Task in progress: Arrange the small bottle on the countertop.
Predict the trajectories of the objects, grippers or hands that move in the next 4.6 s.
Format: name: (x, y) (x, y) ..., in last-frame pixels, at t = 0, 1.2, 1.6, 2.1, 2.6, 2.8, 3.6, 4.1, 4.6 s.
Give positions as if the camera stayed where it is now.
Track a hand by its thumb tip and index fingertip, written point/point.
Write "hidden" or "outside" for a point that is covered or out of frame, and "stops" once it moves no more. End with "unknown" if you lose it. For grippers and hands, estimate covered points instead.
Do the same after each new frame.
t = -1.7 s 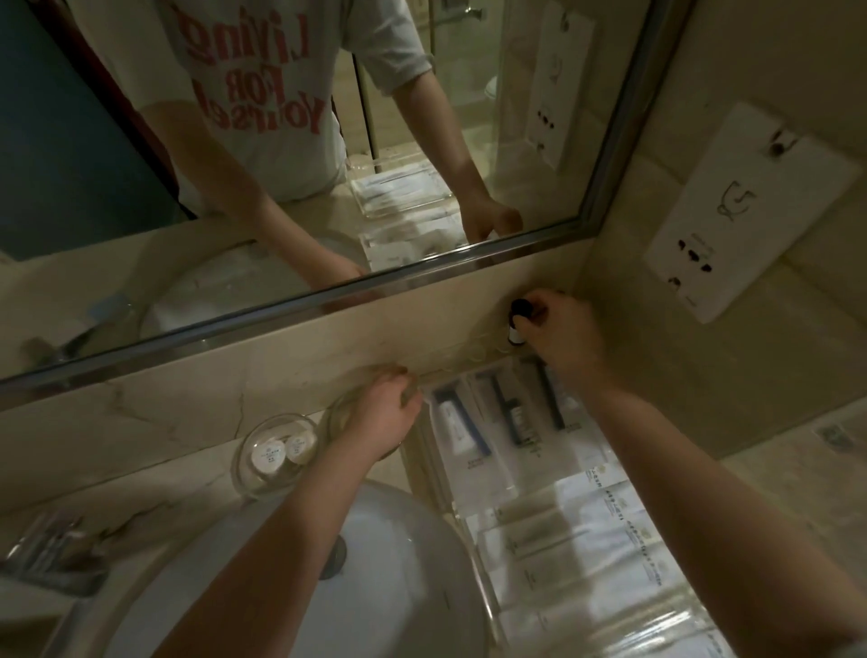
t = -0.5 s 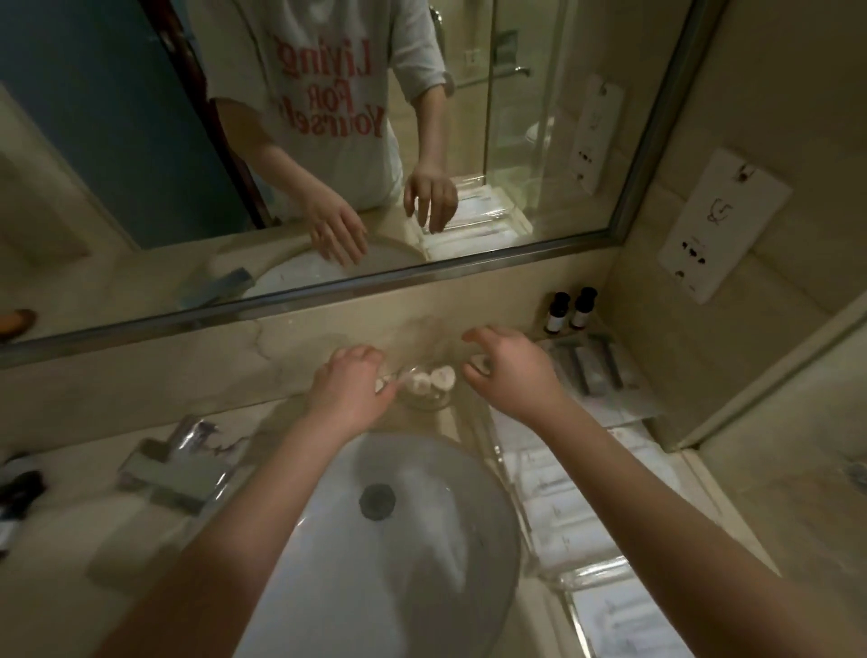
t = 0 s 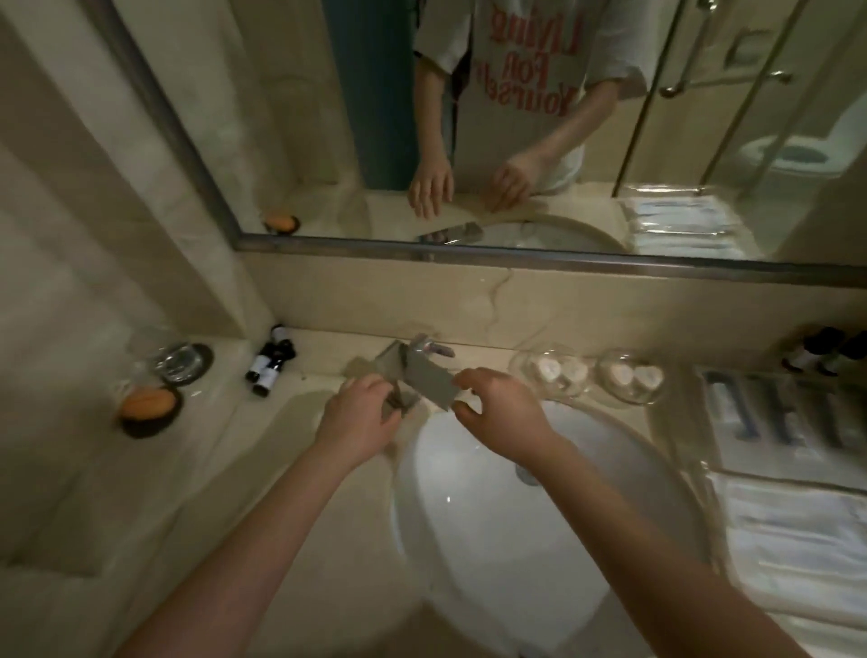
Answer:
small dark bottle with white label: (282, 341) (266, 330) (281, 319) (376, 329) (665, 379) (771, 394) (783, 343) stops
small dark bottle with white label: (268, 376) (265, 358) (250, 350) (308, 347) (549, 369) (639, 378) (698, 331) (710, 329) (728, 334)
left hand: (398, 411)/(392, 392) (265, 375)/(267, 374) (262, 367)/(261, 373) (332, 362)/(324, 344) (556, 356)/(556, 363) (634, 361)/(635, 370) (699, 326)/(688, 319) (706, 318)/(702, 316) (729, 323)/(714, 316)
right hand: (456, 399)/(451, 378) (276, 335)/(289, 350) (297, 318)/(305, 316) (384, 315)/(394, 316) (665, 371)/(668, 365) (765, 385)/(767, 373) (774, 337)/(774, 330) (789, 335)/(785, 330) (785, 336)/(784, 329)

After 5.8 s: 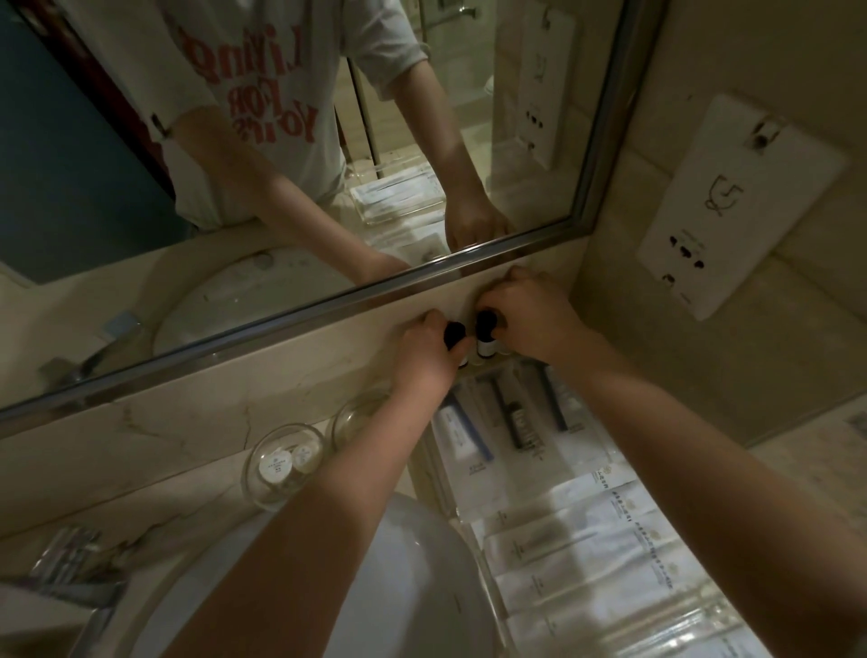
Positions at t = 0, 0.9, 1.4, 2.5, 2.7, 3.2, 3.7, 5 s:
small dark bottle with white label: outside outside outside outside outside outside (323, 455) (425, 358)
left hand: (467, 333)/(444, 331) (264, 466)/(247, 448) outside outside outside outside (328, 485)/(320, 467) (410, 403)/(402, 389)
right hand: (492, 321)/(479, 314) (340, 455)/(339, 415) outside outside outside outside (319, 448)/(313, 419) (426, 350)/(416, 335)

